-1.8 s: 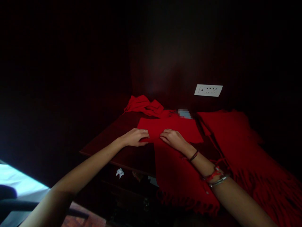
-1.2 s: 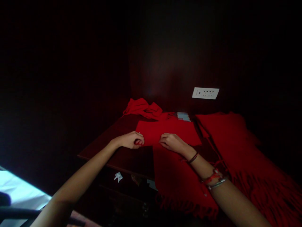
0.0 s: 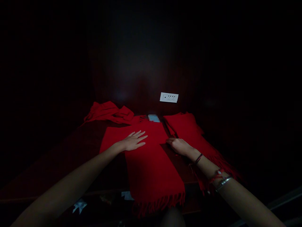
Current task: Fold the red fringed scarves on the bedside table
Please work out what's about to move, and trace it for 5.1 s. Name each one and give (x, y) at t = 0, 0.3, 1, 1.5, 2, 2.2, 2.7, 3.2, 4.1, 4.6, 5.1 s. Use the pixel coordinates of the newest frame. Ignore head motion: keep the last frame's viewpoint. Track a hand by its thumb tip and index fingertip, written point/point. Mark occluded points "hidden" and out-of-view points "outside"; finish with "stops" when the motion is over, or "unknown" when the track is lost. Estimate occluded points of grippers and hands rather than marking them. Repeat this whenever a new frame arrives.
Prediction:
left hand: (144, 144)/(147, 137) (145, 144)/(147, 137) (154, 144)/(154, 138) (159, 141)/(158, 136) (156, 141)/(157, 133) (154, 140)/(154, 132) (157, 141)/(159, 136) (146, 137)/(143, 130) (116, 144)/(113, 137) (115, 142)/(115, 137) (107, 144)/(110, 137)
right hand: (171, 144)/(167, 144) (166, 137)/(165, 135) unknown

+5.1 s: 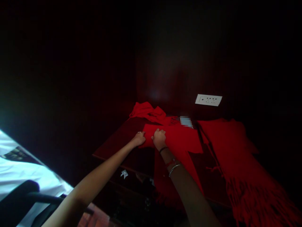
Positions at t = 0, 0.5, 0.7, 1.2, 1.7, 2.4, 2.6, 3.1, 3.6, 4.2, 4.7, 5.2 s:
left hand: (143, 137)/(145, 132) (147, 141)/(147, 135) (148, 138)/(148, 132) (152, 137)/(153, 132) (157, 139)/(155, 130) (150, 145)/(151, 139) (150, 137)/(152, 136) (150, 125)/(150, 124) (149, 124)/(150, 122) (171, 139)/(172, 132) (170, 138)/(170, 131) (166, 135)/(163, 128)
right hand: (153, 137)/(157, 132) (156, 135)/(157, 132) (158, 136)/(156, 132) (160, 130)/(159, 128) (157, 132)/(155, 127) (155, 137)/(156, 128) (156, 138)/(158, 130) (156, 139)/(158, 131) (156, 139)/(157, 131) (187, 136)/(186, 136) (179, 135)/(186, 137) (178, 136)/(186, 136)

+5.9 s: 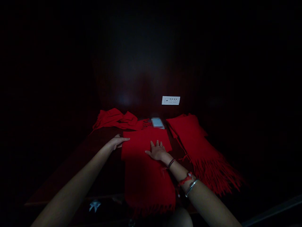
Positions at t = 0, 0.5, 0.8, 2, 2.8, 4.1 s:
red fringed scarf: (146, 163) (146, 159) (143, 158) (202, 145) (202, 147) (193, 148)
left hand: (129, 138)/(125, 136) (131, 136)/(124, 126) (131, 138)/(127, 124) (200, 106)/(198, 90) (185, 124)/(184, 119) (178, 121)/(174, 114)
right hand: (145, 151)/(152, 142) (146, 137)/(143, 125) (144, 136)/(137, 131) (249, 93)/(232, 97) (199, 113)/(195, 112) (187, 119)/(190, 115)

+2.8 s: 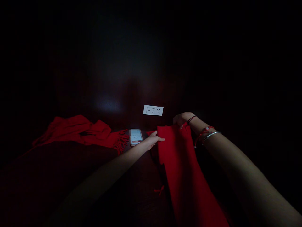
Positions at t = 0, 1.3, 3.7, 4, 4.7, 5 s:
red fringed scarf: (183, 170) (174, 168) stops
left hand: (165, 140)/(165, 133) (158, 135)/(155, 126) (160, 139)/(154, 134) (158, 140)/(152, 135) (167, 142)/(163, 135) unknown
right hand: (181, 126)/(177, 125) (169, 131)/(172, 127) unknown

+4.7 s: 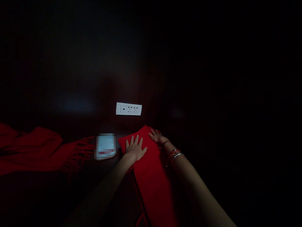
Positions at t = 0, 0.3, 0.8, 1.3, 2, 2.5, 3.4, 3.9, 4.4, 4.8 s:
red fringed scarf: (153, 173) (155, 172) (156, 171) (156, 169) (154, 172) (155, 179) (153, 178) (155, 181) (152, 176) (153, 172)

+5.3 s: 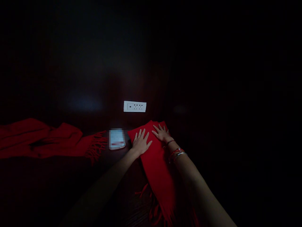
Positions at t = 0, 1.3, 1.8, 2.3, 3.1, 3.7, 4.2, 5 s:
red fringed scarf: (157, 160) (159, 160) (161, 159) (161, 162) (162, 167) (162, 167) stops
left hand: (151, 141)/(148, 133) (152, 166)/(142, 153) (156, 169)/(144, 152) (164, 193)/(155, 173) (157, 193)/(158, 193) (153, 209)/(161, 214) (140, 178)/(146, 179) (155, 189)/(157, 173)

